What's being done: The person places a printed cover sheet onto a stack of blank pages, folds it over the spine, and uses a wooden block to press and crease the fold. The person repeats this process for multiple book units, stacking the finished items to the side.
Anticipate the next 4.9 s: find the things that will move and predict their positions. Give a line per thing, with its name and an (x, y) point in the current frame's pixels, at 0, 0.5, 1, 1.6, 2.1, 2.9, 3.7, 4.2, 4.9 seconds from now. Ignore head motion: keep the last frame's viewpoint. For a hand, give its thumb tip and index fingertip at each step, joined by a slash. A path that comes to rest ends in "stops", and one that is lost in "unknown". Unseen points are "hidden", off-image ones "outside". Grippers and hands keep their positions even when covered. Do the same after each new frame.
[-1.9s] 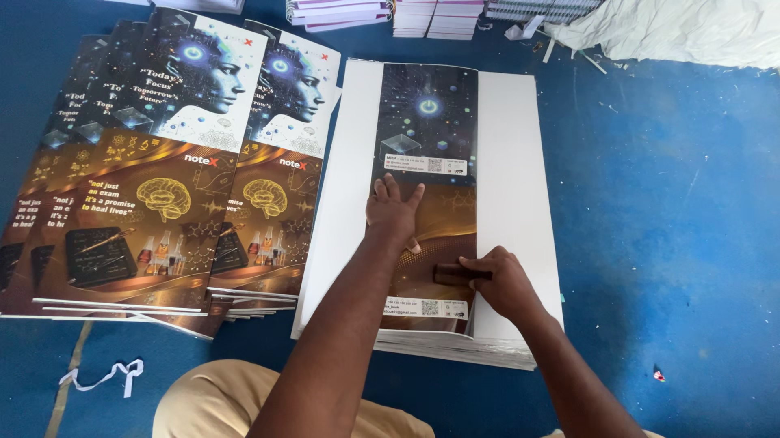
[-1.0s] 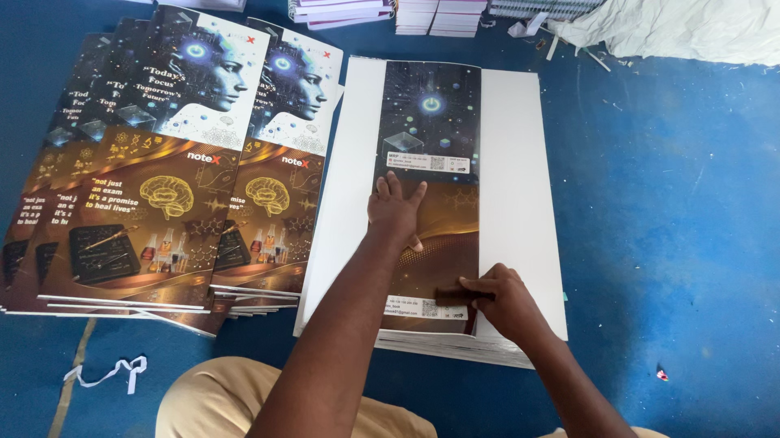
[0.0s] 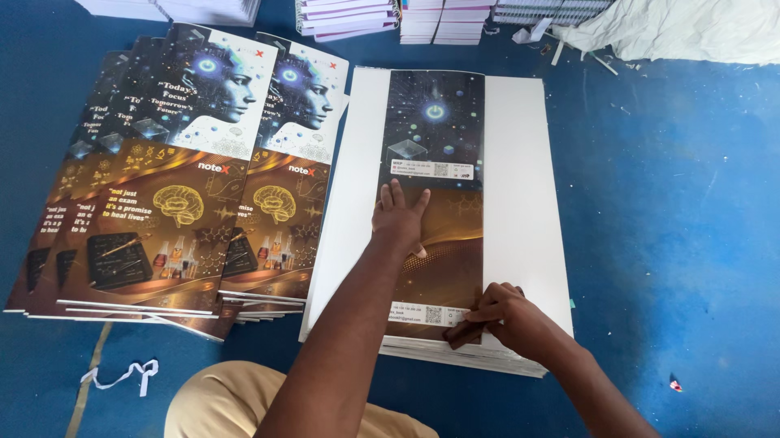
wooden block: (473, 326) (476, 328) (475, 329) (480, 295) (494, 293) (542, 260) (581, 256) (578, 253) (575, 252)
left hand: (422, 258)/(427, 188) (423, 257)/(426, 191) (419, 253)/(416, 230) (424, 271)/(419, 238) (420, 274)/(419, 250) (491, 336)/(434, 264) (481, 340)/(433, 265) (477, 339)/(446, 270) (432, 289)/(436, 256)
right hand: (485, 331)/(461, 315) (487, 335)/(462, 319) (489, 340)/(470, 317) (487, 313)/(498, 292) (507, 318)/(512, 302) (556, 288)/(556, 265) (595, 278)/(597, 269) (559, 280)/(573, 268) (541, 288)/(556, 271)

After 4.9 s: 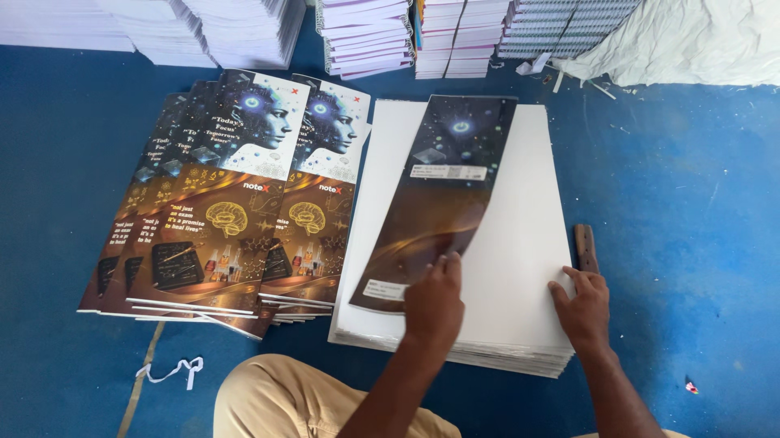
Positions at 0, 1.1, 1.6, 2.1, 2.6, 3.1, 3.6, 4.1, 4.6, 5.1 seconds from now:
folded printed notebook cover: (439, 197) (336, 139) (266, 133) (256, 145) (274, 157) (292, 159) stops
white-backed printed cover sheet: (487, 221) (487, 221) (487, 221) (487, 221) (487, 221) (487, 221) (487, 221) (468, 210) (476, 211) (480, 212)
left hand: (448, 281)/(451, 252) (287, 202)/(283, 171) (222, 200)/(212, 165) (215, 212)/(215, 200) (255, 256)/(226, 221) (276, 244)/(257, 215) (349, 260)/(345, 247) (364, 258)/(351, 240) (365, 258)/(349, 243) (368, 260)/(359, 248)

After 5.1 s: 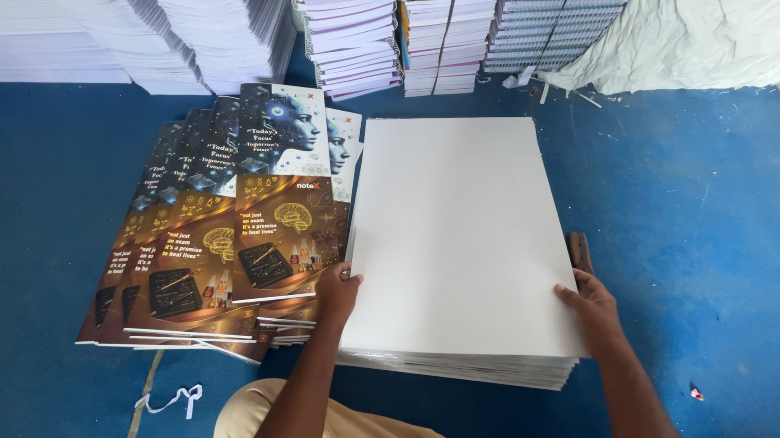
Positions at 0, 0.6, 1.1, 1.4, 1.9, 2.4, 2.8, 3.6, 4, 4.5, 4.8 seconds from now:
white-backed printed cover sheet: (456, 227) (460, 229) (460, 229) (462, 228) (461, 229) (465, 231) (465, 231) (466, 225) (471, 231) (480, 232) (491, 234)
left hand: (361, 278)/(352, 266) (363, 280)/(356, 266) (364, 275)/(358, 261) (365, 269)/(357, 256) (362, 264)/(360, 256) (373, 275)/(365, 256) (373, 276)/(368, 256) (372, 276)/(369, 259) (377, 277)/(369, 255) (385, 277)/(372, 245) (393, 280)/(377, 248)
right hand: (557, 289)/(571, 274) (558, 289)/(568, 280) (558, 287)/(571, 280) (560, 288)/(570, 282) (566, 286)/(569, 276) (565, 289)/(566, 281) (564, 291)/(567, 283) (563, 289)/(566, 281) (570, 290)/(577, 281) (583, 285)/(592, 269) (595, 287)/(604, 271)

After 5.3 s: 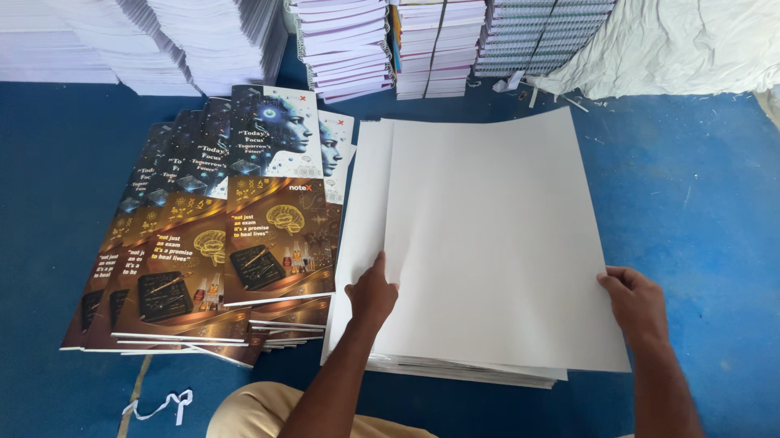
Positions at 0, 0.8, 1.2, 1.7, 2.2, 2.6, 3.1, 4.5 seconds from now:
white-backed printed cover sheet: (491, 237) (491, 238) (483, 239) (476, 238) (479, 235) (479, 235) (477, 230) (466, 223)
left hand: (396, 286)/(378, 252) (401, 288)/(388, 249) (403, 289)/(389, 250) (403, 290)/(391, 252) (401, 292)/(393, 253) (401, 293)/(394, 255) (415, 295)/(401, 258) (432, 273)/(420, 276)
right hand: (602, 275)/(602, 271) (572, 260)/(577, 259) (527, 261)/(538, 253) (498, 265)/(532, 232) (503, 251)/(494, 241) (494, 258)/(500, 231) (477, 261)/(508, 217) (477, 242)/(482, 217)

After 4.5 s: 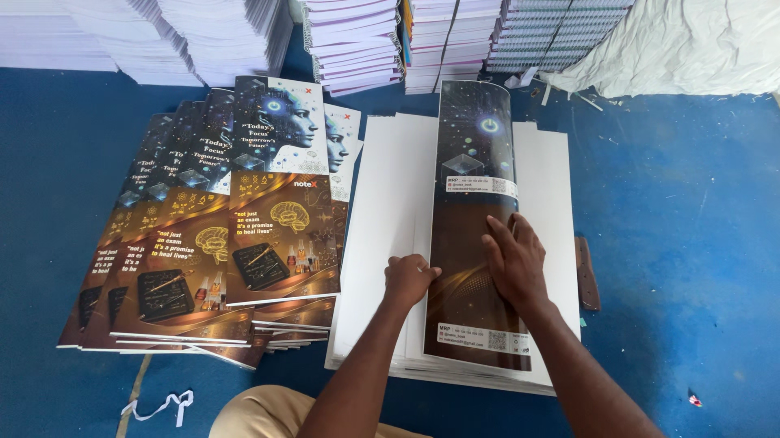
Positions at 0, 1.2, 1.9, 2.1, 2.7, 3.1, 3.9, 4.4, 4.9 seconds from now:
left hand: (439, 271)/(426, 274) (431, 269)/(417, 268) (426, 266)/(416, 257) (423, 266)/(416, 257) (424, 265)/(416, 257) (423, 266)/(417, 257) (423, 266)/(418, 257) (418, 259)/(417, 245) (437, 263)/(433, 238)
right hand: (487, 240)/(492, 216) (476, 247)/(494, 214) (470, 246)/(489, 214) stops

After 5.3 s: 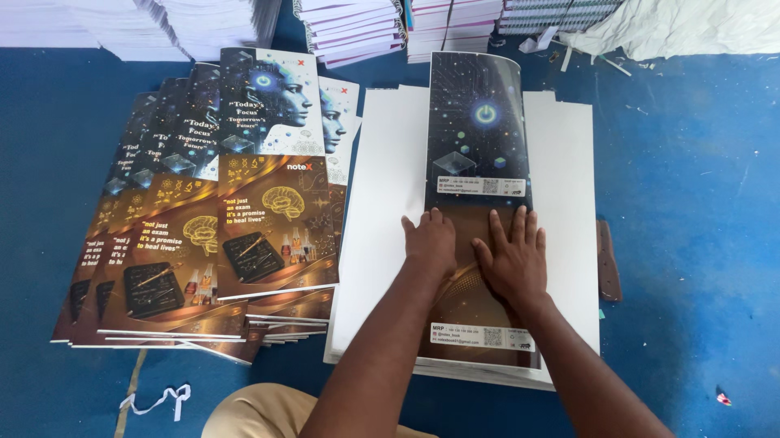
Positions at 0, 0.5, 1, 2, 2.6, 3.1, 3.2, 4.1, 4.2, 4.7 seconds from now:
wooden block: (608, 260) (608, 260) (608, 260) (603, 251) (625, 208) (547, 209) (522, 228) (518, 222) (518, 218) (516, 203)
left hand: (448, 269)/(443, 221) (444, 268)/(449, 210) (447, 278)/(452, 211) (443, 285)/(451, 211) (441, 285)/(450, 208) (441, 286)/(450, 209) stops
right hand: (476, 241)/(496, 211) (474, 244)/(512, 206) (493, 241)/(520, 200) (602, 261)/(612, 254) (631, 214)/(638, 206) (561, 215)/(551, 196) (533, 234)/(520, 214) (531, 232)/(520, 209) (531, 225)/(519, 204) (530, 212)/(519, 190)

